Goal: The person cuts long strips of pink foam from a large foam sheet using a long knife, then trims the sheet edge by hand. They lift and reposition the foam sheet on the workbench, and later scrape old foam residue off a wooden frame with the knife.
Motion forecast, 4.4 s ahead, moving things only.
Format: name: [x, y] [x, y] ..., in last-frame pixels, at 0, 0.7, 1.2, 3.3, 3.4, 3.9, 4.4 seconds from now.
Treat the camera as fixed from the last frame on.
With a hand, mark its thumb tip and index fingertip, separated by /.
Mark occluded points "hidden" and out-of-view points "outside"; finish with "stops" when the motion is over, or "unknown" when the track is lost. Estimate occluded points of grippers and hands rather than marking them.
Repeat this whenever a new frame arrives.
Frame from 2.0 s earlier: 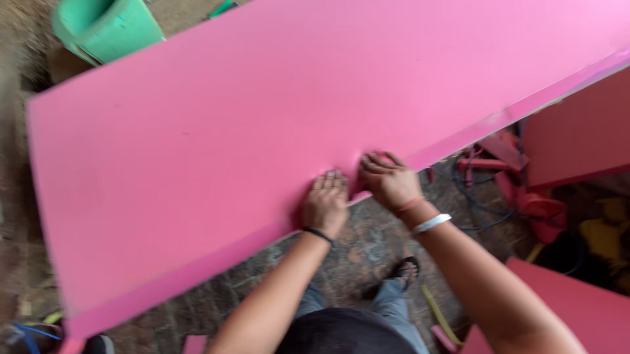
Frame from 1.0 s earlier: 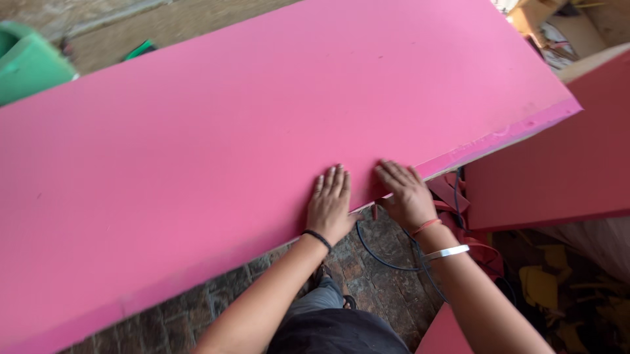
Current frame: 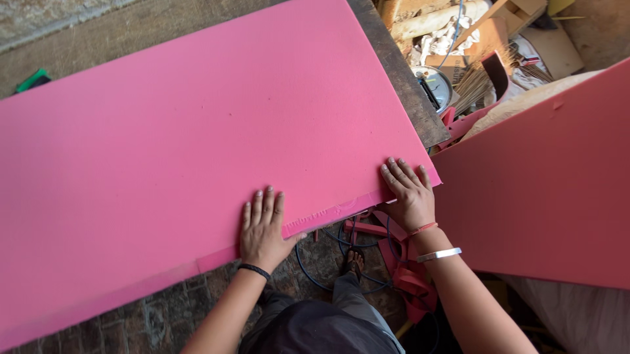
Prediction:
left hand: [307, 234]/[278, 190] [305, 220]/[281, 178] [300, 218]/[277, 176] unknown
right hand: [378, 206]/[384, 164] [373, 195]/[381, 154] [375, 190]/[377, 150] outside outside [278, 155]/[256, 140] [187, 279]/[182, 271]

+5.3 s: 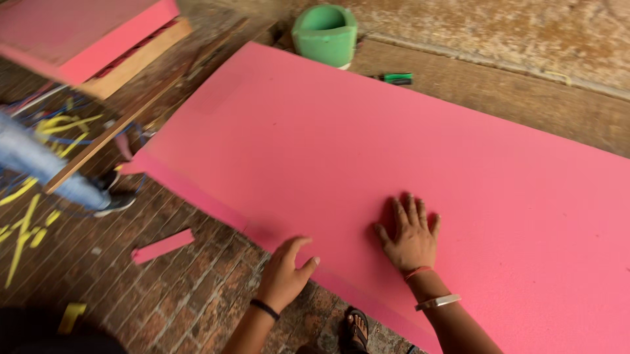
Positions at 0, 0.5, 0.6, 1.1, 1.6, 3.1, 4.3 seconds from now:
large pink foam-covered panel: [433, 211] [433, 211] [433, 211] [424, 250] [433, 259] [441, 223] [435, 269]
left hand: [319, 257]/[309, 238] [372, 156]/[376, 128] [383, 146]/[387, 120] [405, 135]/[392, 109] [374, 159]/[352, 137] outside/[289, 320] [242, 164]/[262, 169]
right hand: [377, 224]/[397, 196] [386, 250]/[403, 233] [379, 270]/[401, 255] outside outside [514, 340]/outside outside

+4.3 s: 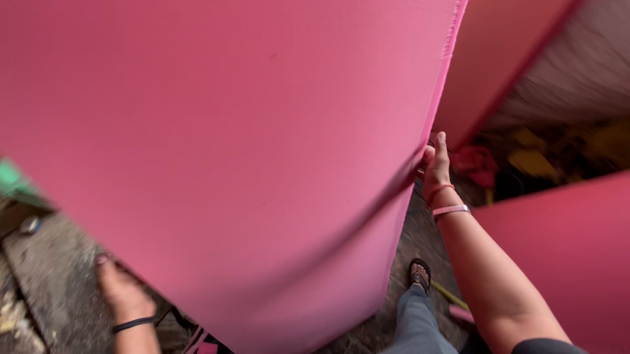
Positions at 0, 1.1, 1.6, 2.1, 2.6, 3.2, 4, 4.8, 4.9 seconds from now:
large pink foam-covered panel: [271, 128] outside outside outside outside outside hidden hidden hidden
left hand: [99, 256]/[123, 246] [466, 105]/[484, 117] outside outside [588, 257]/[594, 248] [393, 159]/[395, 158] [187, 214]/[193, 213] [144, 269]/[151, 268] [151, 278]/[158, 278]
right hand: [438, 133]/[412, 139] outside outside outside outside [517, 210]/[512, 214] [247, 154]/[247, 159] [173, 182]/[174, 190] [173, 186]/[174, 195]

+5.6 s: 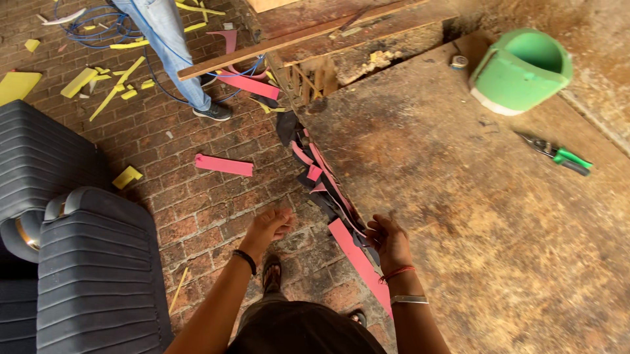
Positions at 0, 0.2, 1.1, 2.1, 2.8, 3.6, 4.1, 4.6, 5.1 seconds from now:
left hand: [284, 212]/[289, 212] [258, 201]/[264, 201] [256, 172]/[260, 184] [259, 183]/[264, 190] [216, 163]/[223, 168] [178, 178]/[187, 179] [163, 228]/[173, 228] [110, 236]/[126, 232] [45, 271]/[60, 265]
right hand: [382, 218]/[375, 217] [353, 207]/[347, 208] [351, 201]/[341, 214] [345, 192]/[339, 194] [290, 167]/[289, 171] [267, 140]/[265, 146] [207, 169]/[208, 174] [156, 185]/[159, 191] [95, 197]/[100, 202]

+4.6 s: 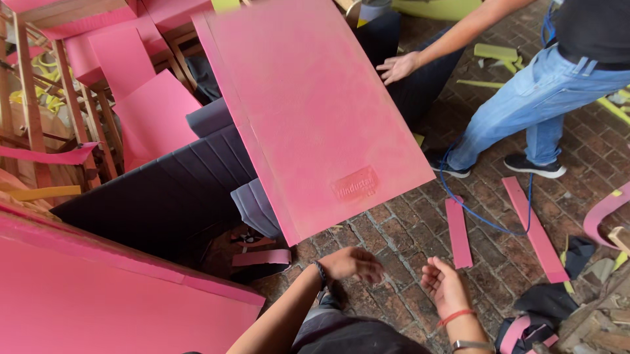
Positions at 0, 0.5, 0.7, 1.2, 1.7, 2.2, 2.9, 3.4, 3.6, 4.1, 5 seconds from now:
left hand: [377, 267]/[383, 270] [331, 205]/[337, 207] [330, 201]/[335, 203] [353, 191]/[352, 194] [346, 217]/[350, 225] [355, 237]/[350, 237] [355, 260]/[353, 252] [337, 185]/[336, 180] [324, 169]/[317, 164] [298, 160]/[304, 153] [328, 166]/[324, 157]
right hand: [437, 259]/[430, 262] [407, 209]/[403, 213] [414, 177]/[410, 182] [404, 134]/[402, 146] [391, 132]/[386, 156] [389, 134]/[374, 151] [429, 134]/[387, 150] [387, 103]/[345, 118] [373, 95]/[328, 115] [335, 114]/[293, 123] [372, 133]/[337, 122]

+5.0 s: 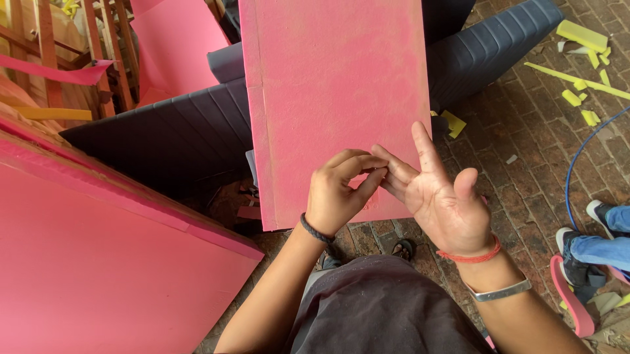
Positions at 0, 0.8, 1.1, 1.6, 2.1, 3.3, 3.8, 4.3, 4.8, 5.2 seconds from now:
left hand: [382, 173]/[380, 161] [415, 169]/[411, 164] [414, 170]/[409, 166] [382, 156]/[382, 161] [398, 144]/[423, 139] [423, 132]/[443, 142] [434, 130]/[458, 152] [475, 141]/[480, 178] [577, 191]/[584, 219] [580, 177]/[585, 212]
right hand: [480, 171]/[412, 120] [475, 151]/[438, 130] [473, 153]/[435, 135] [528, 140]/[447, 121] [560, 147]/[465, 111] [550, 170]/[474, 123] [569, 190]/[497, 135] [561, 215]/[523, 166] outside outside

